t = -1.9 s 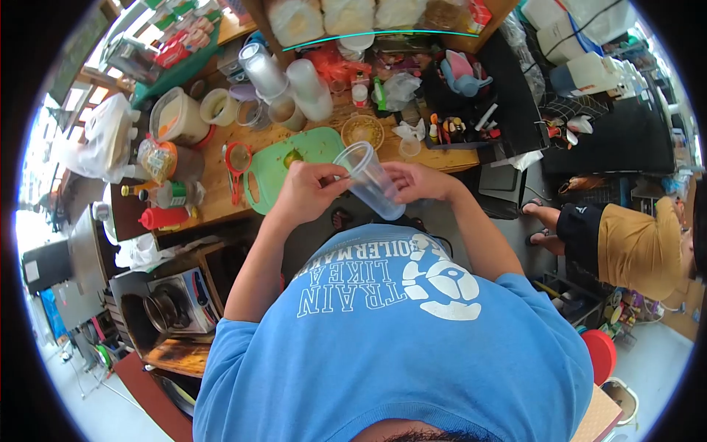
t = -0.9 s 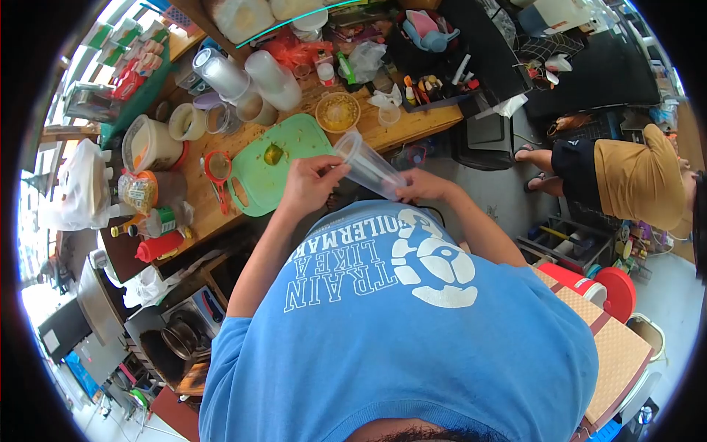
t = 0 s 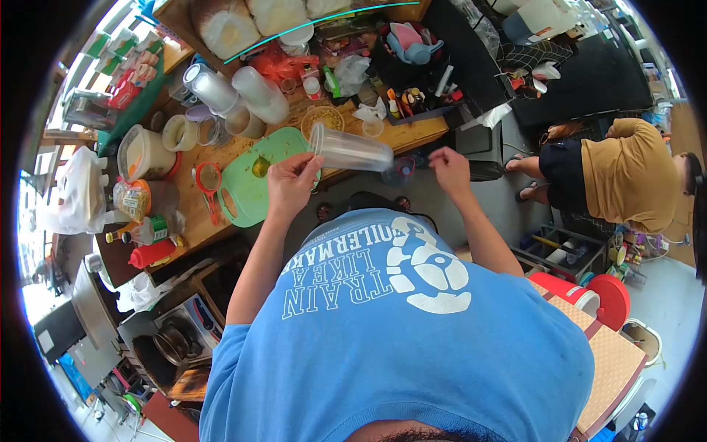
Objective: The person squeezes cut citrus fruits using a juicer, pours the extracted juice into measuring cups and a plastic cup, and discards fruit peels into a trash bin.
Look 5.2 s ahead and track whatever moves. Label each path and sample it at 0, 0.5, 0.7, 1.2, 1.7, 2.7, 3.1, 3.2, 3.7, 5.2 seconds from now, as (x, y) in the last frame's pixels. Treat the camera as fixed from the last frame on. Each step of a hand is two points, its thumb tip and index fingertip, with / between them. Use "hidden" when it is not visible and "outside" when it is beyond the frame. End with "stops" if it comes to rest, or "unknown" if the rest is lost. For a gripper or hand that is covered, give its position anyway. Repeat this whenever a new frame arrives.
clear plastic cup: (348, 149) (364, 151) (354, 151) (353, 174) (226, 193) (243, 190) stops
clear plastic cup: (356, 151) (372, 153) (361, 154) (361, 179) (350, 171) (284, 158) (284, 163) (290, 157) (409, 137) (442, 161)
left hand: (320, 155)/(319, 156) (331, 154)/(330, 155) (328, 158)/(326, 157) (339, 180)/(337, 178) (226, 210)/(224, 208) (251, 211)/(241, 197) (265, 219)/(247, 202) (274, 219)/(257, 204) (396, 137)/(381, 155) (329, 143)/(334, 144)
right hand: (428, 157)/(430, 148) (415, 148)/(417, 130) (445, 170)/(448, 170) (371, 208)/(362, 176) (346, 195)/(349, 160) (288, 179)/(292, 145) (292, 179)/(295, 150) (295, 178)/(297, 149) (405, 164)/(413, 141) (439, 183)/(440, 158)

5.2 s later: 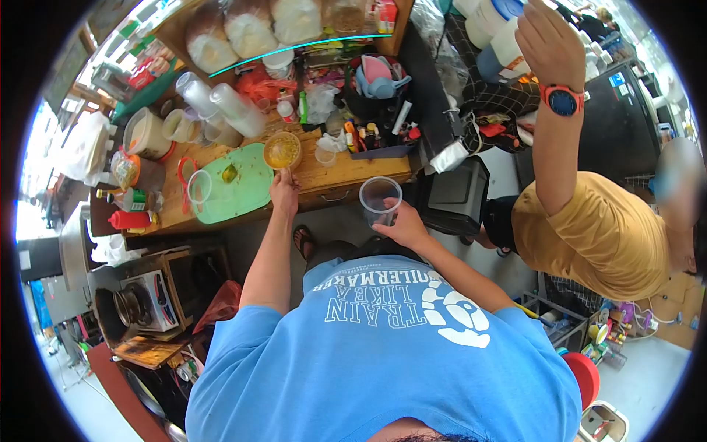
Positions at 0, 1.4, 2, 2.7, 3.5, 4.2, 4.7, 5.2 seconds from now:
clear plastic cup: (381, 201) (277, 138) stops
juicer jug with handle: (283, 152) (205, 215) (265, 202) (296, 198) (282, 197) (277, 194) (280, 194) (305, 179)
pulpy juicer strainer top: (282, 149) (208, 213) (265, 199) (297, 193) (284, 192) (278, 190) (281, 189) (304, 177)
small clear measuring cup: (325, 156) (325, 156) (310, 178) (330, 180) (320, 181) (313, 182) (314, 181) (347, 174)
left hand: (284, 165)/(289, 167) (193, 235)/(201, 239) (243, 214)/(251, 223) (275, 199)/(274, 211) (259, 195)/(258, 208) (254, 192)/(254, 205) (256, 192)/(256, 205) (288, 190)/(292, 195)
right hand: (376, 223)/(386, 198) (312, 168)/(333, 164) (311, 186)/(321, 165) (331, 193)/(338, 169) (322, 193)/(331, 169) (314, 192)/(321, 167) (315, 192)/(322, 168) (342, 184)/(353, 164)

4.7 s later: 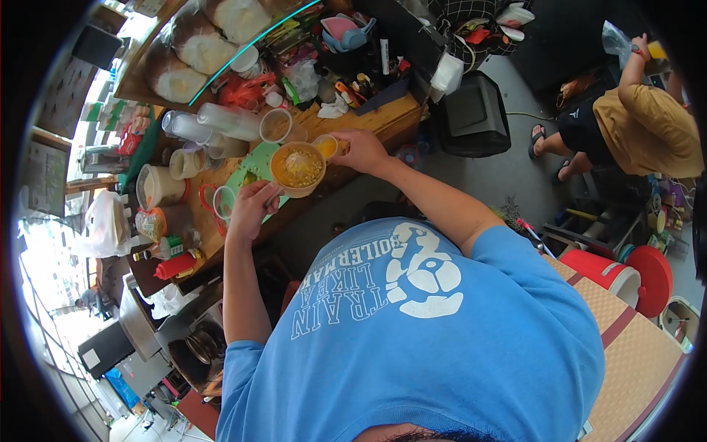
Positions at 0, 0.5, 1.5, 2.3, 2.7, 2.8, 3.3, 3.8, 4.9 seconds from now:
juicer jug with handle: (298, 170) (319, 151) (316, 131) stops
pulpy juicer strainer top: (297, 166) (318, 149) (316, 130) (318, 129) (317, 128) (317, 127) (316, 127) (315, 133) (264, 166)
small clear measuring cup: (327, 147) (356, 129) (366, 135) (368, 142) (366, 144) (364, 145) (366, 144) (366, 144) (360, 140)
left hand: (274, 178)/(279, 190) (307, 167)/(313, 170) (320, 156)/(308, 163) (312, 152)/(317, 156) (310, 149)/(316, 154) (311, 148)/(316, 154) (312, 150)/(317, 152) (311, 160)/(316, 166) (312, 146)/(322, 152)
right hand: (332, 157)/(330, 131) (356, 140)/(358, 117) (368, 146)/(366, 124) (371, 152)/(367, 131) (368, 155)/(364, 134) (368, 155)/(364, 134) (367, 154)/(364, 133) (369, 154)/(365, 133) (363, 151)/(359, 128)

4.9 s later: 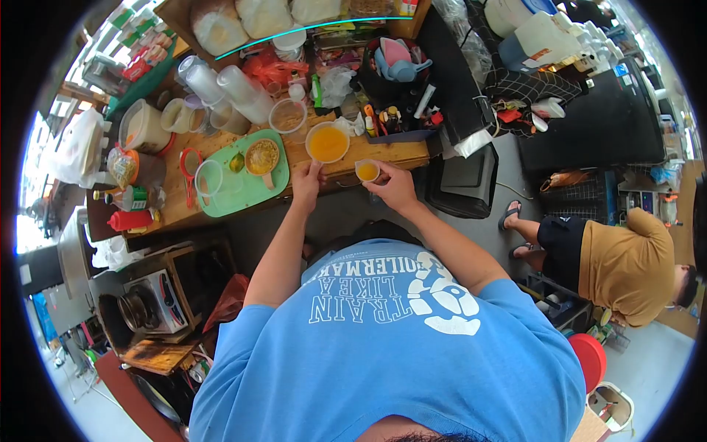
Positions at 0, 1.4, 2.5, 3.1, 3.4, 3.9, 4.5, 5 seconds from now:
juicer jug with handle: (328, 144) (263, 177) (265, 171) (262, 172) (259, 174) (254, 171) (231, 186) (223, 194)
small clear measuring cup: (368, 171) (306, 163) (305, 158) (303, 156) (300, 157) (302, 149) (300, 119) (297, 117)
left hand: (317, 157)/(324, 165) (234, 176)/(235, 192) (233, 170)/(235, 185) (231, 171)/(232, 187) (229, 174)/(230, 190) (224, 179)/(230, 192) (206, 200)/(213, 210) (200, 209)/(208, 220)
right hand: (367, 182)/(371, 159) (305, 176)/(314, 149) (305, 172)/(311, 148) (302, 171)/(307, 148) (299, 172)/(304, 151) (299, 163)/(306, 139) (301, 134)/(307, 113) (299, 131)/(312, 118)

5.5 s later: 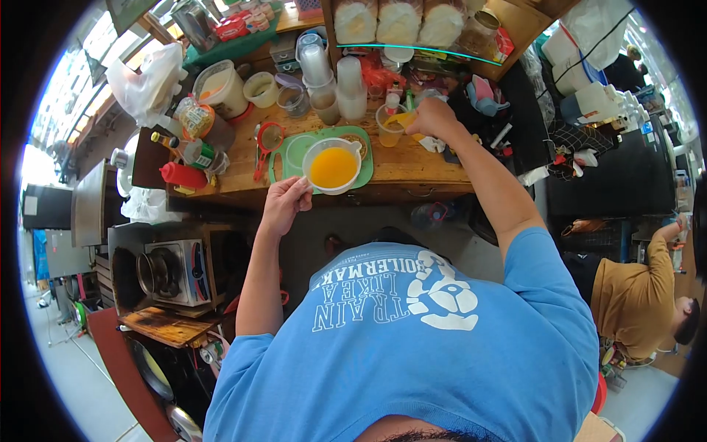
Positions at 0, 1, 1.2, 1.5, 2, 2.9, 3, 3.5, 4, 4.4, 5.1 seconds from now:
juicer jug with handle: (333, 166) (312, 176) (316, 173) (325, 158) (331, 155) (301, 150) (297, 150) (285, 146) (279, 147) stops
small clear measuring cup: (407, 119) (386, 103) (389, 103) (384, 126) (372, 154) (345, 153) (343, 151) (330, 148) (322, 147) stops
left hand: (303, 175)/(309, 187) (287, 188)/(293, 199) (290, 185)/(295, 195) (292, 166)/(296, 178) (298, 146)/(295, 162) (270, 139)/(264, 156) (267, 139)/(260, 156) (253, 135)/(250, 153) stops
right hand: (411, 129)/(425, 120) (391, 111)/(390, 109) (393, 111)/(390, 105) (389, 141)/(387, 117) (373, 168)/(377, 143) (347, 166)/(348, 143) (344, 164)/(345, 142) (330, 160)/(334, 134) (324, 158)/(327, 131) (323, 158)/(325, 133) (322, 160)/(323, 136)

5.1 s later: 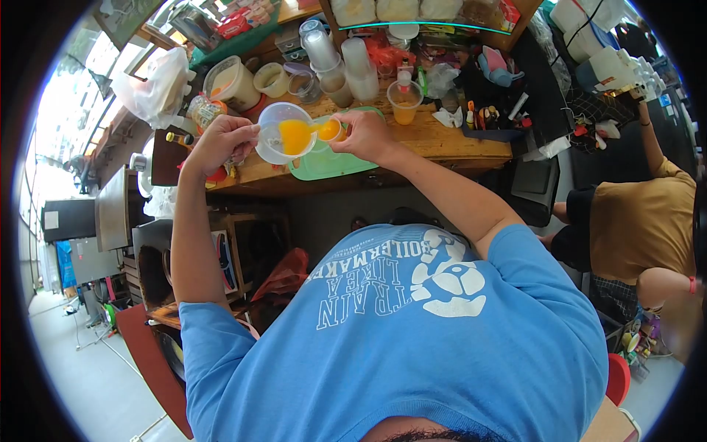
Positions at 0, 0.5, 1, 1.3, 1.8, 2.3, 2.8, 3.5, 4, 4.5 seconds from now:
juicer jug with handle: (286, 133) (283, 134) (274, 136) (265, 138) (259, 137) (251, 145) (245, 160) (245, 171) (243, 180) (253, 180)
small clear measuring cup: (329, 130) (326, 132) (318, 134) (309, 137) (307, 133) (327, 128) (328, 131) (317, 135) hidden hidden
left hand: (259, 123)/(253, 142) (258, 124)/(251, 142) (251, 126)/(243, 144) (243, 128)/(236, 145) (232, 140)/(234, 151) (230, 155)/(235, 163) (225, 172)/(231, 180) (227, 184)/(233, 192) (227, 194)/(233, 200) (238, 196)/(245, 203)
right hand: (332, 140)/(332, 117) (330, 143)/(328, 121) (321, 145)/(320, 124) (311, 149)/(312, 125) (309, 146)/(311, 121) (331, 140)/(332, 121) (336, 141)/(342, 127) (327, 145)/(330, 128) (314, 134)/(313, 129) (307, 135)/(305, 129)

